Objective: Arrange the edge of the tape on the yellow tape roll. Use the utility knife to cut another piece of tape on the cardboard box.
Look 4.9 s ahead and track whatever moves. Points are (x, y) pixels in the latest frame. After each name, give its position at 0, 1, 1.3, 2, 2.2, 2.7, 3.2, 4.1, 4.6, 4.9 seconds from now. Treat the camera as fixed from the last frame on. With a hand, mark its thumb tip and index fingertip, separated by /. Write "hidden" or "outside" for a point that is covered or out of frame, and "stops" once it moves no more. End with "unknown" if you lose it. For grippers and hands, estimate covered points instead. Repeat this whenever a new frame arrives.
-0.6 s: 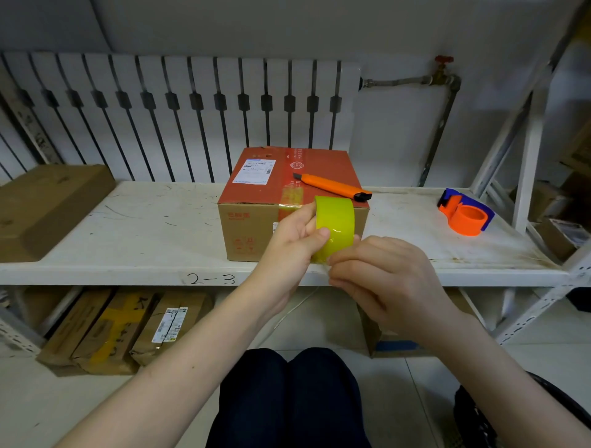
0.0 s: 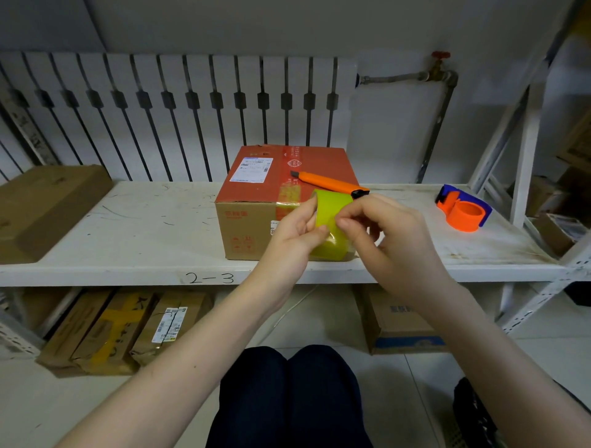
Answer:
yellow tape roll: (332, 224) (326, 229) (318, 236) (360, 240) (380, 248) (430, 221) (430, 212) stops
orange utility knife: (330, 184) (330, 184) (330, 184) (330, 184) (330, 184) (330, 184) (330, 184) (324, 181) (345, 177) (354, 184)
left hand: (327, 229)/(339, 202) (322, 212)/(322, 201) (308, 224)/(315, 209) (339, 221)/(361, 220) (373, 246)/(382, 234) (384, 232)/(386, 216) (339, 179)/(347, 176) (292, 196)/(292, 191) (288, 201)/(292, 193) (287, 201)/(291, 196)
right hand: (340, 218)/(339, 223) (323, 236)/(335, 226) (334, 228)/(377, 198) (373, 252)/(376, 219) (364, 273)/(368, 264) (418, 226)/(432, 231) (419, 220)/(422, 213) (326, 181)/(340, 181) (346, 173)/(333, 183) (354, 179)/(339, 186)

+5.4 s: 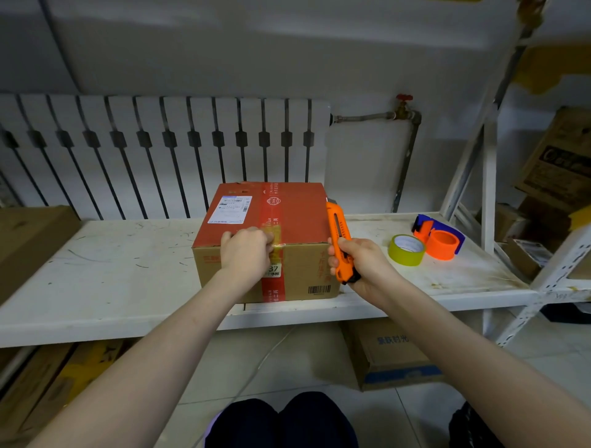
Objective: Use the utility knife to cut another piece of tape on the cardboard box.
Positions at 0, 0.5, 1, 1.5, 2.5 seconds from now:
orange utility knife: (340, 241) (338, 250) (386, 240) (377, 248) (380, 252)
left hand: (268, 242)/(272, 240) (281, 249)/(271, 236) (287, 245)/(276, 233) (302, 243)/(291, 223) (295, 248)/(287, 228)
right hand: (334, 239)/(324, 240) (331, 256)/(324, 250) (384, 251)/(386, 249) (385, 254)/(390, 245) (329, 243)/(329, 232)

